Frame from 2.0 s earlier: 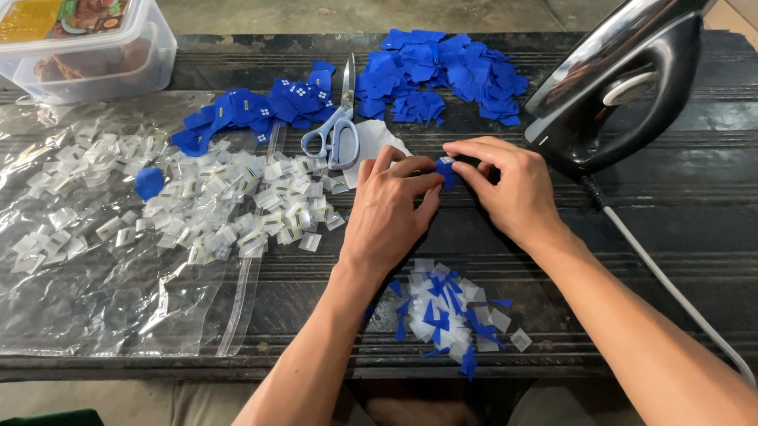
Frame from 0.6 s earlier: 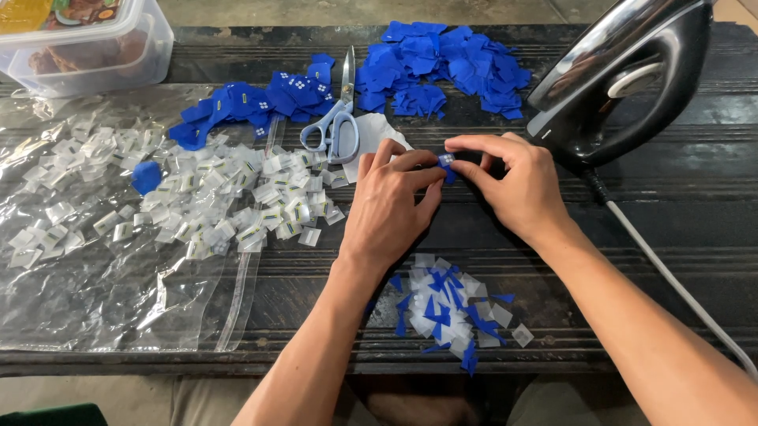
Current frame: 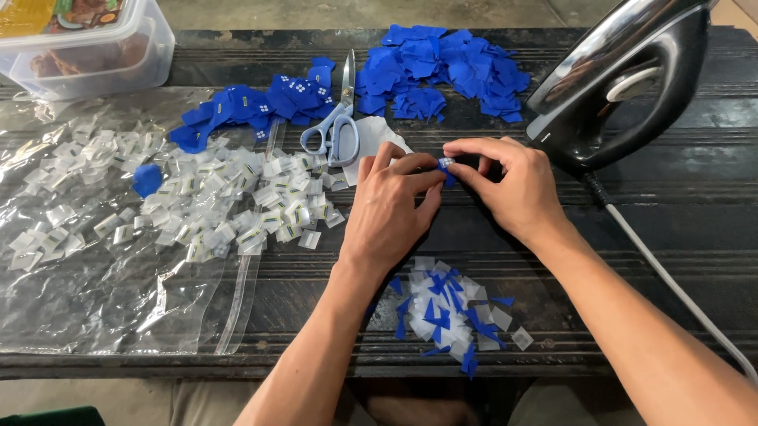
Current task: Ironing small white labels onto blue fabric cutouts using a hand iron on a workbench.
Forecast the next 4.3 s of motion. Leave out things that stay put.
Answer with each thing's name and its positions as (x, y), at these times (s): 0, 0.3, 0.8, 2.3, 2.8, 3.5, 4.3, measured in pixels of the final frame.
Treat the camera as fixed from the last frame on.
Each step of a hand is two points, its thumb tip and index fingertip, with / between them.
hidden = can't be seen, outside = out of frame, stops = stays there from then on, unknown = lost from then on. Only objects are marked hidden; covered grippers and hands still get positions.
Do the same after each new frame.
black and chrome hand iron: (624, 83) (624, 83) (624, 83) (624, 83) (624, 83) (624, 83) (603, 56)
white pressing paper: (374, 135) (374, 135) (387, 139) (451, 158) (443, 163) (452, 163) (452, 162)
left hand: (438, 187)/(445, 181) (439, 185)/(444, 180) (407, 182)/(399, 149) (443, 179)/(422, 156) (444, 181)/(423, 157) (443, 186)/(424, 156) (448, 187)/(425, 156)
right hand: (448, 166)/(447, 147) (458, 152)/(451, 142) (480, 145)/(467, 142) (484, 137)/(479, 157) (468, 165)/(474, 162) (521, 143)/(531, 147) (658, 45)/(671, 60)

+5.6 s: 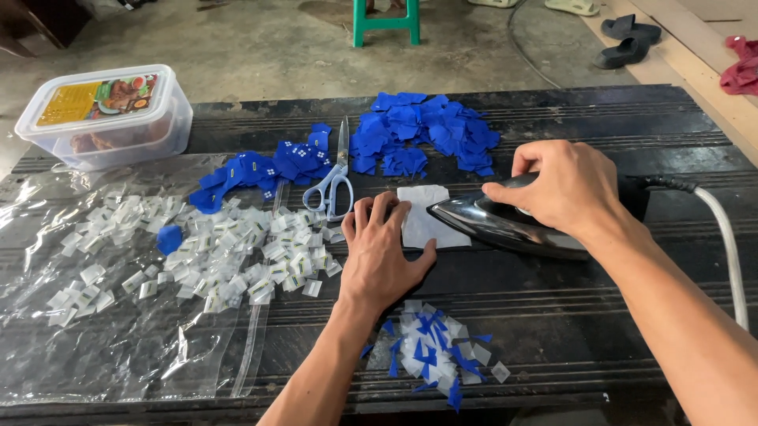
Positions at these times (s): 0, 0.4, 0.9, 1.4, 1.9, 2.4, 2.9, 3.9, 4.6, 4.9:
black and chrome hand iron: (539, 220) (537, 224) (536, 221) (559, 156) (596, 132) (589, 145) stops
white pressing paper: (425, 217) (425, 216) (425, 217) (431, 217) (432, 217) (432, 219) (431, 214) (425, 206) (421, 198) (393, 196)
left hand: (434, 242)/(410, 209) (434, 248)/(409, 209) (434, 249)/(408, 210) (434, 242)/(410, 213) (433, 243)/(409, 205) (433, 256)/(426, 234) (427, 244)/(425, 236) (415, 227)/(416, 225) (405, 219)/(406, 216) (381, 222)/(384, 219)
right hand: (483, 185)/(524, 189) (487, 196)/(526, 195) (487, 192)/(527, 193) (568, 103)/(589, 124) (653, 112)/(632, 136) (675, 180)/(673, 179) (479, 221)/(472, 220) (436, 236)/(436, 231) stops

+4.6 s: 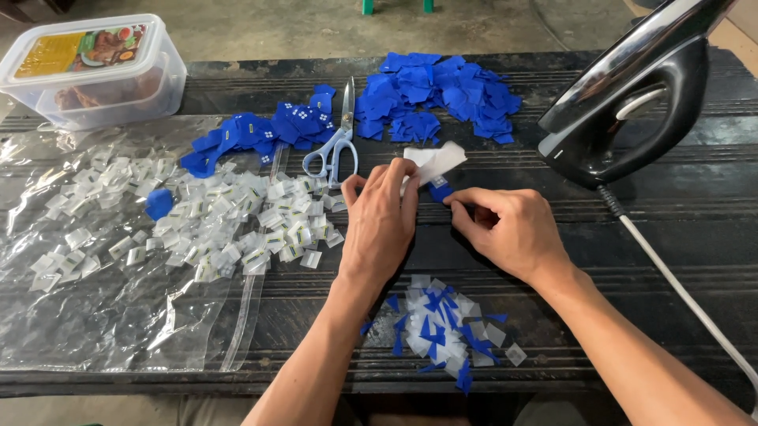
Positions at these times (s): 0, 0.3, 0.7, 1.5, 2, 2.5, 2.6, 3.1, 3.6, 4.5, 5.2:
white pressing paper: (434, 161) (403, 160) (381, 162) (373, 165) (365, 173) stops
left hand: (415, 183)/(417, 180) (388, 188)/(392, 184) (371, 199)/(368, 195) (407, 183)/(390, 190) (438, 203)/(434, 192) (439, 192)/(434, 171) (440, 193)/(436, 175) (438, 193)/(431, 153) (435, 199)/(438, 164) (435, 192)/(424, 147) (439, 187)/(419, 133)
right hand: (450, 205)/(450, 202) (452, 204)/(449, 202) (452, 202)/(448, 202) (450, 205)/(449, 203) (450, 203)/(449, 176) (449, 204)/(451, 180) (450, 204)/(450, 180) (451, 203)/(451, 182) (450, 203)/(450, 184) (450, 179)/(451, 157) (449, 181)/(460, 169)

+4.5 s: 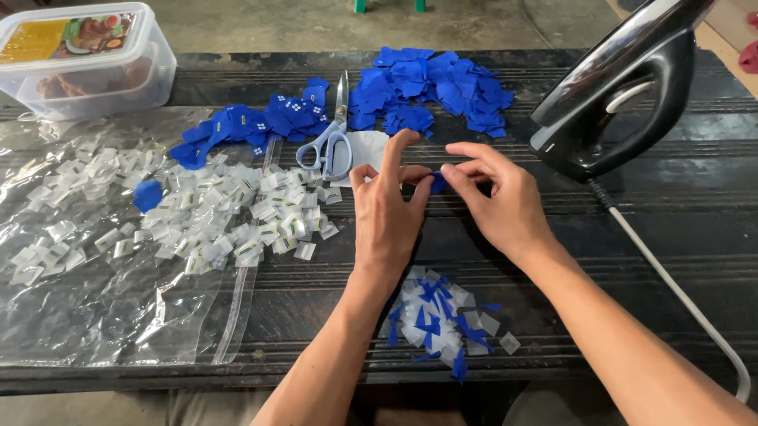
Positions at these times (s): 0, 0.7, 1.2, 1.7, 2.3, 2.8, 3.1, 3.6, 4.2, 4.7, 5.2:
blue fabric cutout: (438, 182) (445, 178) (438, 172) (436, 171) (435, 175) (435, 180) (432, 178) (425, 173) (417, 170) stops
small translucent white label: hidden (444, 166) (438, 166) (437, 166) (436, 166) (435, 169) (436, 169) (448, 175) (455, 321) (457, 301) (452, 293)
left hand: (429, 183)/(420, 137) (434, 178)/(414, 123) (426, 182)/(407, 123) (428, 180)/(407, 124) (425, 181)/(406, 125) (428, 183)/(406, 125) (426, 183)/(404, 125) (417, 178)/(395, 126) (407, 174)/(382, 130) stops
right hand: (444, 170)/(445, 149) (444, 172)/(454, 160) (437, 178)/(446, 166) (436, 176)/(440, 165) (441, 178)/(442, 169) (439, 172)/(443, 167) (442, 169)/(442, 166) (458, 168)/(449, 170) (453, 323)/(447, 310) (454, 324)/(453, 302) (454, 306)/(441, 289)

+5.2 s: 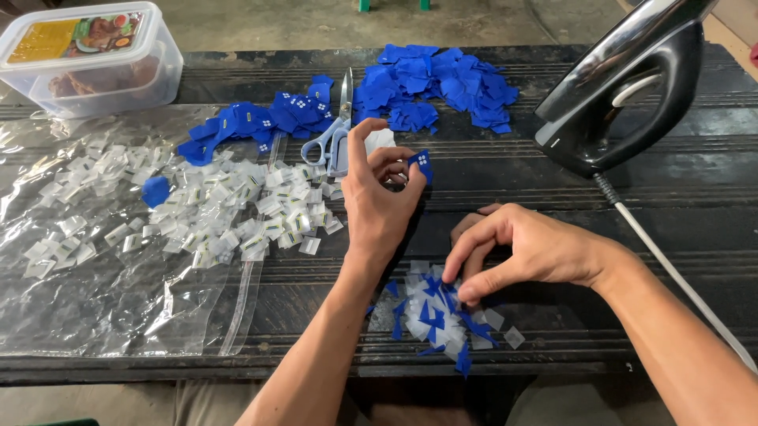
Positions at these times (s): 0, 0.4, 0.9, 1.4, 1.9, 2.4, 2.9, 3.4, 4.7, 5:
blue fabric cutout: (422, 166) (422, 165) (423, 158) (366, 118) hidden hidden hidden hidden hidden hidden
small translucent white label: (456, 288) (441, 270) hidden hidden hidden hidden hidden hidden hidden hidden
blue fabric cutout: hidden hidden hidden hidden hidden hidden hidden hidden (423, 151) (432, 164)
left hand: (412, 170)/(385, 125) (413, 168)/(385, 125) (417, 163)/(387, 124) (354, 125)/(320, 96) (295, 111)/(265, 83) (411, 164)/(418, 142) (415, 177)/(418, 162) (416, 175)/(417, 167) (421, 160)/(416, 121) (421, 159)/(422, 135)
right hand: (457, 300)/(445, 283) (446, 271)/(435, 258) (431, 161)/(439, 136) (458, 154)/(450, 141) (458, 157)/(447, 145) (452, 168)/(436, 160) (431, 134)/(432, 106) (435, 117)/(443, 110) (429, 143)/(422, 132) (438, 152)/(432, 131)

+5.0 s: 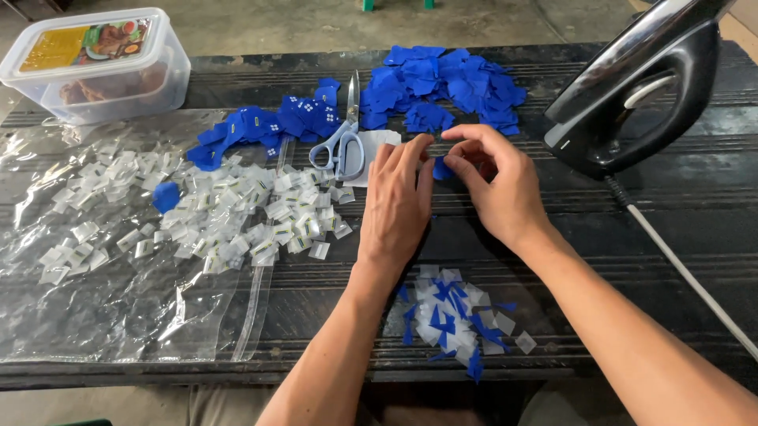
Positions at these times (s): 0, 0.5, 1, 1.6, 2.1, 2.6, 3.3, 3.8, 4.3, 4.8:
blue fabric cutout: (442, 168) (441, 170) (449, 182) stops
left hand: (431, 163)/(432, 140) (432, 170)/(432, 162) (445, 190)/(446, 187) (449, 185)/(446, 183) (448, 187)/(445, 184) (448, 185)/(445, 184) (447, 185)/(446, 185) (447, 185)/(446, 186) (447, 179)/(447, 180) (338, 179)/(341, 168)
right hand: (448, 156)/(442, 135) (453, 168)/(457, 141) (459, 174)/(458, 153) (455, 180)/(458, 162) (454, 182)/(456, 163) (457, 182)/(456, 161) (457, 183)/(456, 165) (457, 182)/(456, 165) (464, 179)/(459, 166) (466, 174)/(463, 168)

